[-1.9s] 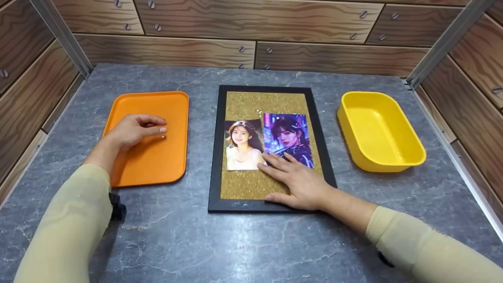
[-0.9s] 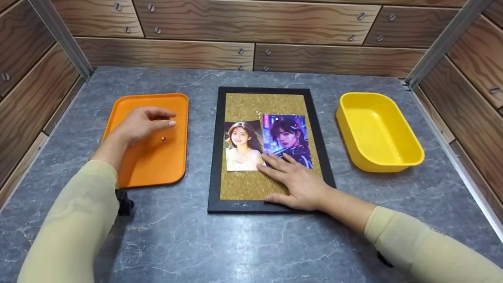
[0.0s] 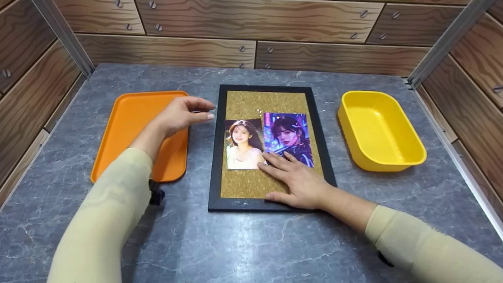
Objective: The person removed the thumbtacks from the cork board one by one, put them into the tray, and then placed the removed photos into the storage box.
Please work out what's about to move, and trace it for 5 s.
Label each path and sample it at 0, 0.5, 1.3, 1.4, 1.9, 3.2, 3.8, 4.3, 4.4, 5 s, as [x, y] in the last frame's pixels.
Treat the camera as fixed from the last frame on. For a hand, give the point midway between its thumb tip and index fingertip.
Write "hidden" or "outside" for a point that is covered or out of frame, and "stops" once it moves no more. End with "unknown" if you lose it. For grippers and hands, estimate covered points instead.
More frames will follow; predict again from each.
left hand: [222, 117] [234, 119] [242, 125] [242, 125] [242, 125] [242, 122] [243, 121] [245, 127] [245, 129] [246, 135]

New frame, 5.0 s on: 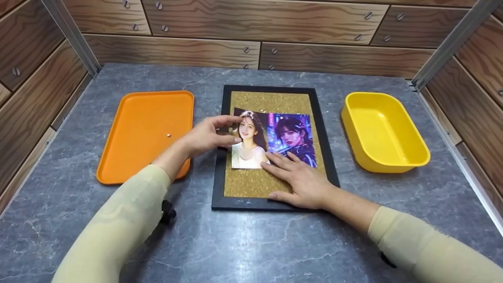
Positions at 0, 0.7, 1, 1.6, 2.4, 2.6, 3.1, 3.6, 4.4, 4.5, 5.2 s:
right hand: [272, 182] [272, 182] [272, 182] [272, 181] [273, 179] [273, 179] [273, 179] [274, 179] [289, 166] [295, 163] [349, 137]

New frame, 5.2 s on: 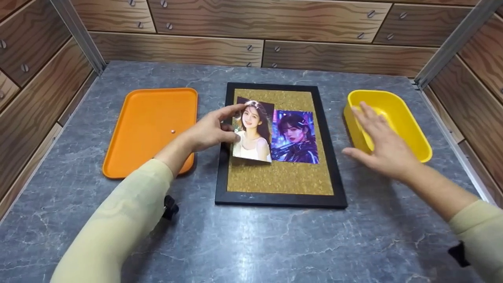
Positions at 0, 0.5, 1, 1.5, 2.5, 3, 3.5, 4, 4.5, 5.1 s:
photo of a woman in a white top: [254, 130] [257, 127] [265, 122] [274, 118] [291, 110] [306, 105] [322, 101] [336, 98] [354, 103] [365, 112]
left hand: [251, 127] [255, 125] [262, 121] [269, 117] [285, 110] [297, 106] [312, 104] [326, 106] [343, 110] [355, 118]
right hand: [352, 134] [394, 127] [409, 133] [412, 139] stops

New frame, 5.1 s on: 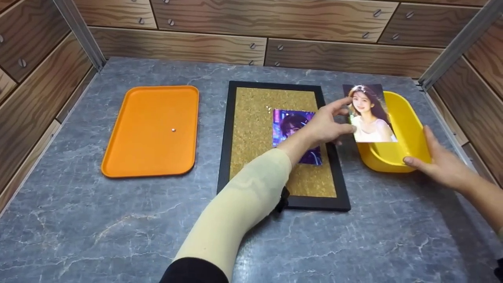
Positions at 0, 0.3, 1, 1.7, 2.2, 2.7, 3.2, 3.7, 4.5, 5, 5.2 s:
photo of a woman in a white top: [369, 113] [370, 117] [372, 123] [376, 128] [374, 134] [374, 134] [374, 138] [380, 137] stops
left hand: [360, 119] [361, 121] [364, 126] [369, 129] [369, 132] [371, 133] [373, 134] [366, 131] [334, 111] [309, 100] [304, 99]

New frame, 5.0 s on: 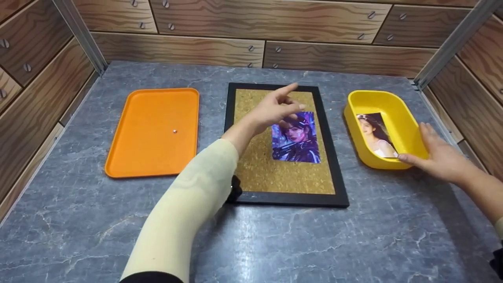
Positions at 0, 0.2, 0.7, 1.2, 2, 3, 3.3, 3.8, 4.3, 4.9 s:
left hand: [307, 100] [302, 99] [286, 96] [276, 94] [270, 95] [272, 97] [275, 97] [283, 96] [292, 100] [295, 103]
right hand: [414, 142] [414, 141] [409, 137] [383, 136] [332, 150] [308, 171] unknown

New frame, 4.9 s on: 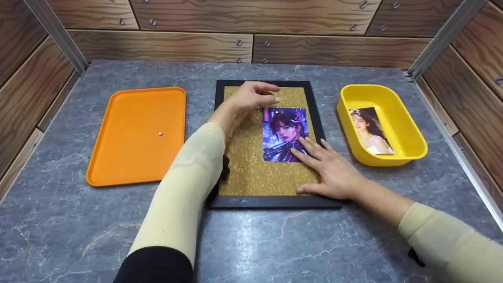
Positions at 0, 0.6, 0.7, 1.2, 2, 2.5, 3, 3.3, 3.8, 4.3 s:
left hand: [285, 100] [284, 103] [284, 105] [285, 110] [285, 115] stops

